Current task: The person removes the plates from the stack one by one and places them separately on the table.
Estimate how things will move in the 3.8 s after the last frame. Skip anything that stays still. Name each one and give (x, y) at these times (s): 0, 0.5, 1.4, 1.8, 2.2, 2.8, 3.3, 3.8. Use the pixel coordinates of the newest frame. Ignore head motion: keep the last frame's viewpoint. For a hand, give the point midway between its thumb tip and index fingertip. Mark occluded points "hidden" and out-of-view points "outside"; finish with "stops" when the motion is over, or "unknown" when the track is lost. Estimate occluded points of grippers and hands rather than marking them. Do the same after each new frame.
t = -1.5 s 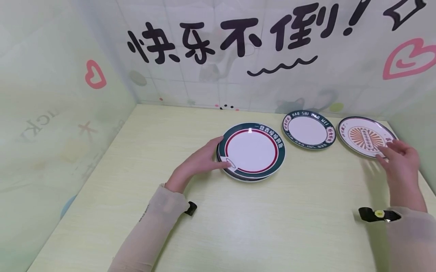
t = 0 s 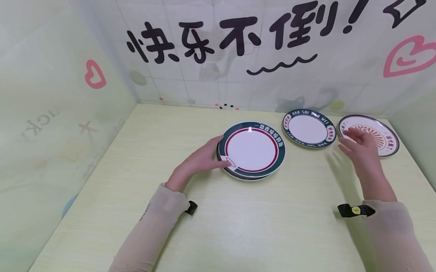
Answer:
right hand: (336, 133) (326, 133) (305, 137) (297, 138) (291, 140) (283, 143) (279, 144) (277, 145)

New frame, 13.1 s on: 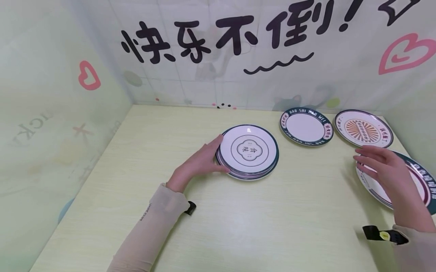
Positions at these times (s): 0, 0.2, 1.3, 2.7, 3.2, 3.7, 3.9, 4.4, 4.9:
white plate with black clover emblem: (249, 150) (249, 150) (249, 150) (249, 150) (250, 149) (250, 150) (251, 150) (253, 151) (258, 151)
right hand: (351, 151) (342, 147) (300, 143) (273, 146) (269, 145) (269, 146) (270, 146) (273, 145) (277, 145)

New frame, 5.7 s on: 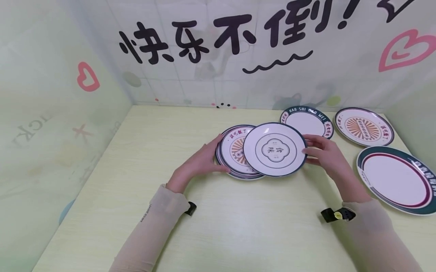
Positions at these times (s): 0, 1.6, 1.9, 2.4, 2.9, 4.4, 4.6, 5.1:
white plate with black clover emblem: (275, 150) hidden (322, 168) (330, 180) stops

